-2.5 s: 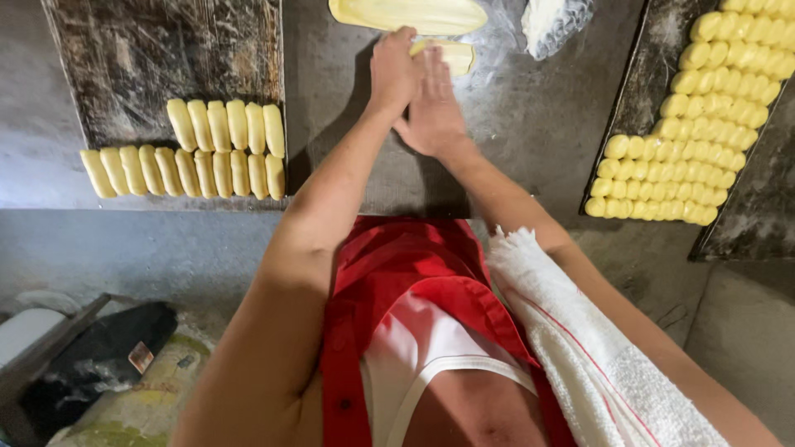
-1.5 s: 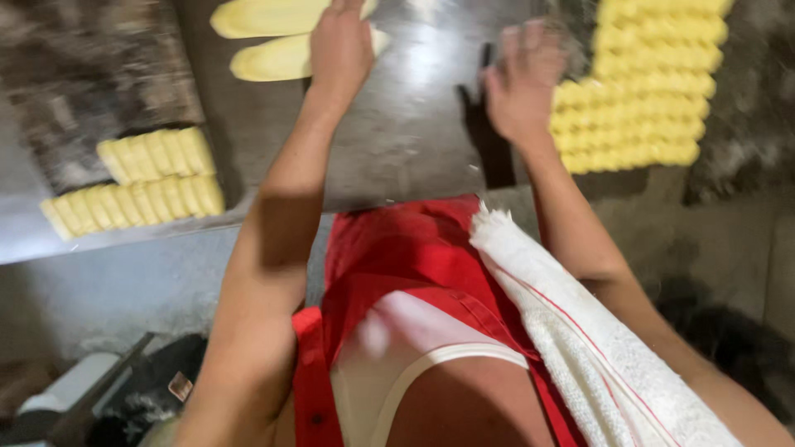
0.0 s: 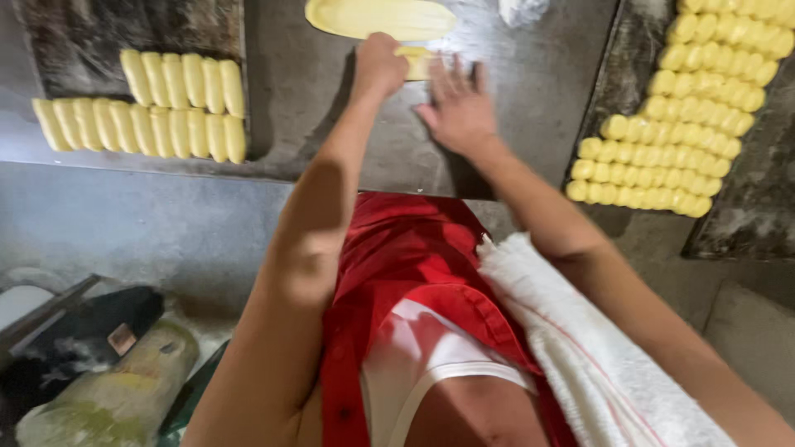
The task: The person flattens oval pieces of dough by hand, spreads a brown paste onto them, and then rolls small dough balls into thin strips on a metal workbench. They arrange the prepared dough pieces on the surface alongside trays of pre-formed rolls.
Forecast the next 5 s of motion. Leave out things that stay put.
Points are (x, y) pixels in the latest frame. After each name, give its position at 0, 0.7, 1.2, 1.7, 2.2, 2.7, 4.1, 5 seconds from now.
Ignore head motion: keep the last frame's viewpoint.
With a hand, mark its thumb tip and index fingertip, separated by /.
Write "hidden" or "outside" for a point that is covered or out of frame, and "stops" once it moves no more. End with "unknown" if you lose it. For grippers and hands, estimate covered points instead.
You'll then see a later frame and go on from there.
yellow dough piece: (416, 63) (396, 70) (355, 61) (340, 34) stops
yellow dough piece: hidden hidden hidden hidden (466, 78) (368, 81) (356, 90) (336, 79)
left hand: (405, 47)/(404, 45) (373, 64)/(371, 52) (296, 46)/(294, 42) (574, 104)/(585, 69) (475, 85)/(474, 68) (361, 75)/(360, 69) (340, 83)/(338, 74) (278, 69)/(267, 63)
right hand: (413, 98)/(433, 47) (381, 121)/(420, 57) (379, 123)/(408, 60) (642, 121)/(664, 106) (510, 34)/(530, 4) (424, 44)/(435, 21) (329, 143)/(361, 84) (312, 142)/(327, 78)

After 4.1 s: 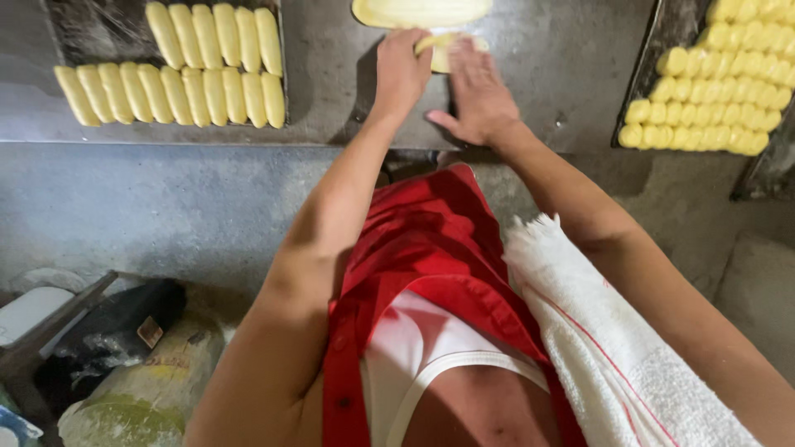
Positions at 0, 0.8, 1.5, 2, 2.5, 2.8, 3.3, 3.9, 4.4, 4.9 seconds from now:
yellow dough piece: (445, 52) (424, 41) (409, 13) stops
yellow dough piece: hidden hidden (704, 21) (521, 19) (407, 38) (417, 49) (419, 52) (436, 54) (424, 63) (416, 56)
left hand: (429, 45)/(427, 35) (357, 33)/(346, 27) (675, 29)/outside (503, 31)/(499, 17) (400, 39)/(394, 32) (406, 46)/(403, 39) (407, 49)/(403, 46) (422, 50)/(418, 44) (381, 62)/(372, 56) (358, 55)/(345, 55)
right hand: (418, 114)/(450, 45) (404, 113)/(417, 40) (719, 73)/(751, 53) unknown

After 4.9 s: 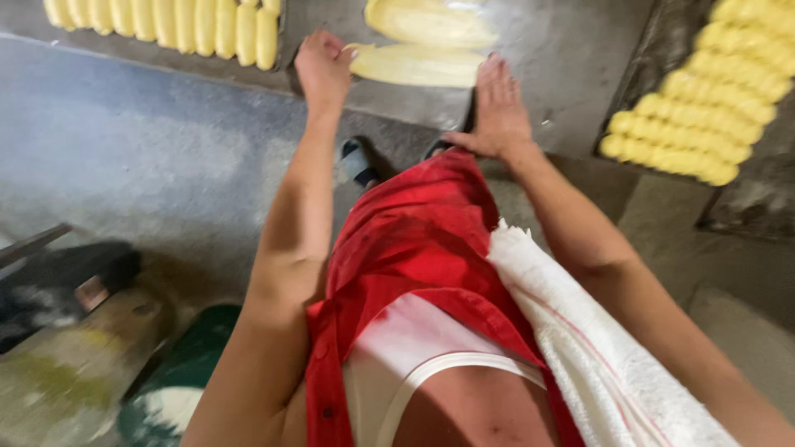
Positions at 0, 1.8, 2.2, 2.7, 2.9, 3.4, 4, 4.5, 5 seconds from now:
yellow dough piece: (416, 66) (423, 67) (424, 72) (418, 80) (426, 82) stops
left hand: (352, 52)/(337, 50) (356, 61)/(346, 56) (358, 66)/(348, 62) (352, 65)/(335, 62) outside (376, 6)/outside (336, 17)/(322, 1) (358, 36)/outside (368, 52)/(335, 19)
right hand: (444, 135)/(482, 66) outside outside outside outside outside (453, 12)/outside outside outside

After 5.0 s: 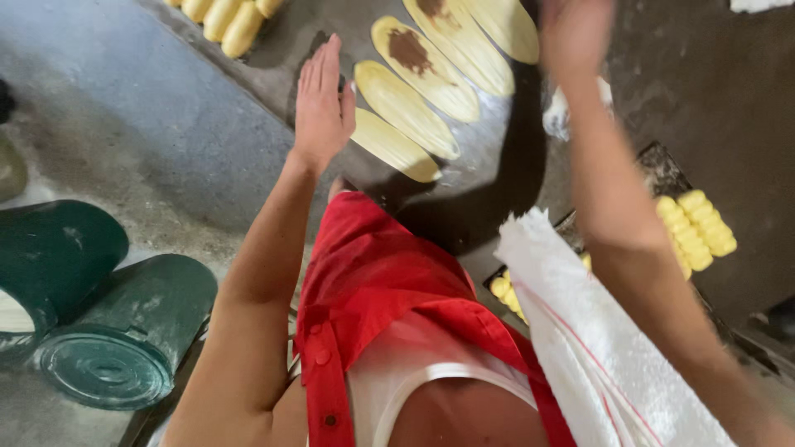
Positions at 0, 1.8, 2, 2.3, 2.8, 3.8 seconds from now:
left hand: (347, 86)/(334, 42) (356, 137)/(340, 88) (335, 135)/(310, 90) (370, 157)/(373, 114) (351, 105)/(339, 94) (401, 131)/(378, 103)

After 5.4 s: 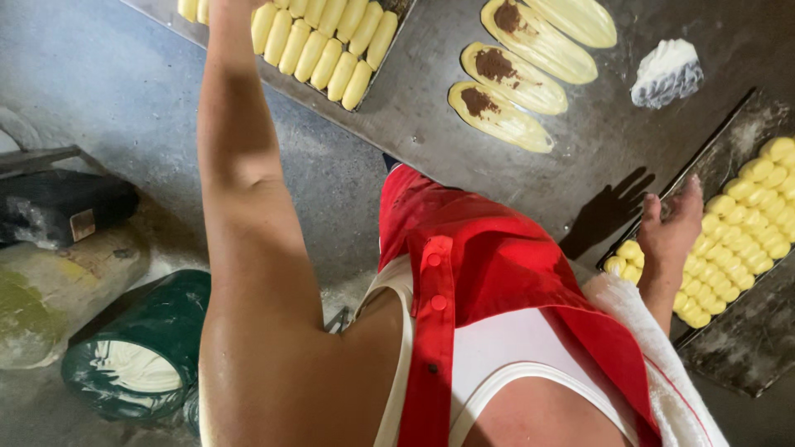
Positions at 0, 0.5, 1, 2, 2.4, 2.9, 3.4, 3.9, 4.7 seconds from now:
yellow dough piece: (514, 78) (514, 78) (514, 78) (514, 78) (514, 78) (514, 78) (514, 78) (514, 78) (519, 21)
yellow dough piece: (501, 117) (475, 98) (473, 91) (509, 105) (486, 97) outside outside hidden hidden
right hand: (651, 195)/(692, 175) (645, 197)/(682, 175) (664, 199)/(700, 176) (666, 189)/(705, 172) (652, 172)/(693, 151) (653, 171)/(691, 152) (653, 174)/(687, 153) (660, 170)/(691, 146) (679, 189)/(708, 166)

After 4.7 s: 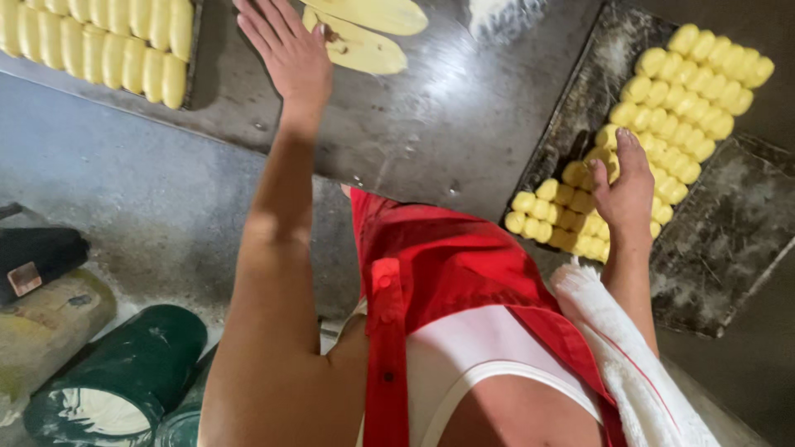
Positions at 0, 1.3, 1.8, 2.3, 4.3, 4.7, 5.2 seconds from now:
yellow dough piece: (354, 45) (384, 44) hidden hidden hidden hidden hidden
left hand: (332, 26)/outside (382, 38)/(368, 6) unknown
right hand: (596, 162)/(621, 132) (574, 148)/(596, 117) (543, 118)/(560, 80) (554, 133)/(570, 100) (532, 132)/(543, 109) (548, 145)/(560, 121) (626, 165)/(642, 141)

